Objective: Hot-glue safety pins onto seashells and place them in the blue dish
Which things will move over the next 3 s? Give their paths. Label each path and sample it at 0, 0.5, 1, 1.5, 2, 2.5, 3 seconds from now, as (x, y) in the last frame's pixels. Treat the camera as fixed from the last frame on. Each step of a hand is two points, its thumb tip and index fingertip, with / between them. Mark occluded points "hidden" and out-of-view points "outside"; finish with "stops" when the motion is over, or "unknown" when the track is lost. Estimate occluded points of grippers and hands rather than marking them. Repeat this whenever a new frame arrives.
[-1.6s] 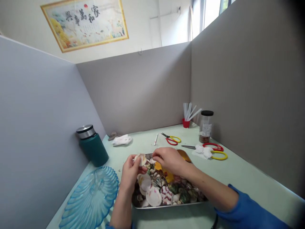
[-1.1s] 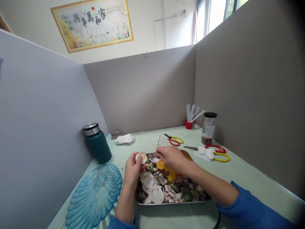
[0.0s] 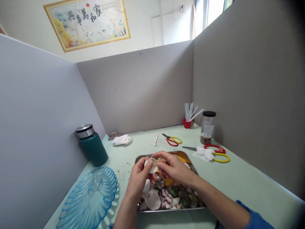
right hand: (157, 164)/(152, 159) (158, 164)/(153, 159) (158, 164)/(153, 159) (159, 164)/(153, 159) (157, 164)/(157, 166) (157, 163)/(157, 166) (167, 174)/(164, 171)

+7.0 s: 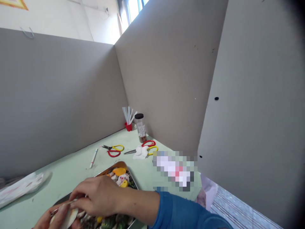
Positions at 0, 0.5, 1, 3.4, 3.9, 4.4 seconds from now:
white scallop seashell: hidden (67, 214) (61, 225) (59, 227) (65, 222) (62, 225)
small metal safety pin: hidden (72, 201) (67, 208) (65, 212) (70, 206) (67, 210)
right hand: (70, 206)/(70, 200) (79, 196)/(81, 198) (77, 201)/(81, 208) (63, 216)/(73, 209) (72, 210)/(77, 206) (68, 216)/(74, 209)

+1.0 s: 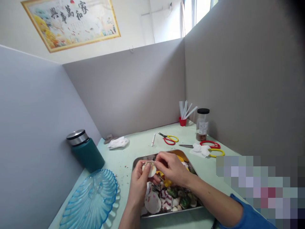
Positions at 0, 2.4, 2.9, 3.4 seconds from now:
right hand: (156, 162)/(159, 167) (152, 166)/(154, 165) stops

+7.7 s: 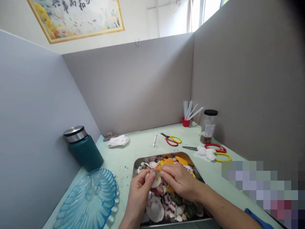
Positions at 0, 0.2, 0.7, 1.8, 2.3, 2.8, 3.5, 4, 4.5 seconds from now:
left hand: (156, 172)/(160, 172) (157, 172)/(160, 172) (154, 171)/(157, 177) (157, 173)/(160, 176) (158, 176)/(159, 173) (157, 173)/(156, 171) (156, 175)/(155, 173) (156, 173)/(153, 168) (156, 171)/(158, 170)
right hand: (161, 173)/(168, 182) (162, 172)/(168, 182) (159, 177)/(166, 182) (162, 176)/(170, 185) (162, 173)/(169, 183) (162, 173)/(161, 171) (163, 173)/(160, 175) stops

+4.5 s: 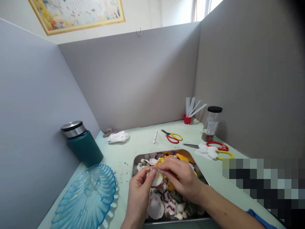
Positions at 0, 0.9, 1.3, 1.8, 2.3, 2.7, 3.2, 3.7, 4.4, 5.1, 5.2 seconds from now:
white scallop seashell: (156, 178) (157, 179) (156, 179) (158, 183) (145, 172) (144, 171) stops
yellow hot glue gun: (170, 184) (170, 184) (170, 184) (170, 184) (169, 175) (170, 174) (172, 153) (166, 166) (166, 171) stops
small metal safety pin: (157, 169) (157, 170) (157, 170) (159, 174) (147, 167) (146, 166) stops
left hand: (156, 169)/(159, 167) (158, 170)/(159, 170) (155, 169)/(158, 170) (157, 171)/(158, 175) (147, 165)/(147, 166) (145, 165)/(144, 167) stops
right hand: (163, 171)/(159, 173) (163, 171)/(159, 173) (163, 173)/(160, 172) (164, 173)/(162, 176) (173, 171)/(176, 168) (181, 179)/(176, 173) (172, 167)/(167, 160) (164, 172)/(164, 170) (169, 174)/(163, 168) stops

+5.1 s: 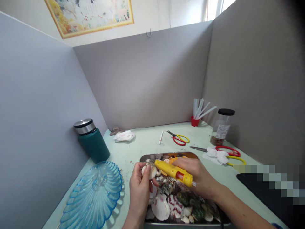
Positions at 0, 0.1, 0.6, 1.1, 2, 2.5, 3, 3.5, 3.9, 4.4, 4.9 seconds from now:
white scallop seashell: (150, 170) (150, 171) (147, 169) (153, 171) (157, 172) (156, 173) (157, 174) stops
yellow hot glue gun: (174, 172) (174, 173) (178, 167) (178, 186) stops
small metal safety pin: (151, 165) (151, 165) (148, 164) (155, 166) (159, 167) stops
left hand: (150, 164)/(150, 167) (151, 165)/(151, 167) (146, 163)/(146, 166) (154, 165)/(152, 165) (160, 168)/(159, 167) (159, 167)/(160, 167) (161, 169)/(162, 168) (160, 169)/(162, 169) (161, 169)/(162, 171) (160, 169)/(161, 173) (160, 167)/(162, 165)
right hand: (175, 175)/(171, 170) (175, 176)/(170, 171) (188, 169)/(177, 164) (175, 168)/(172, 165) (165, 169)/(171, 175) (165, 167)/(169, 175) (165, 167)/(169, 175) (164, 166)/(170, 175) stops

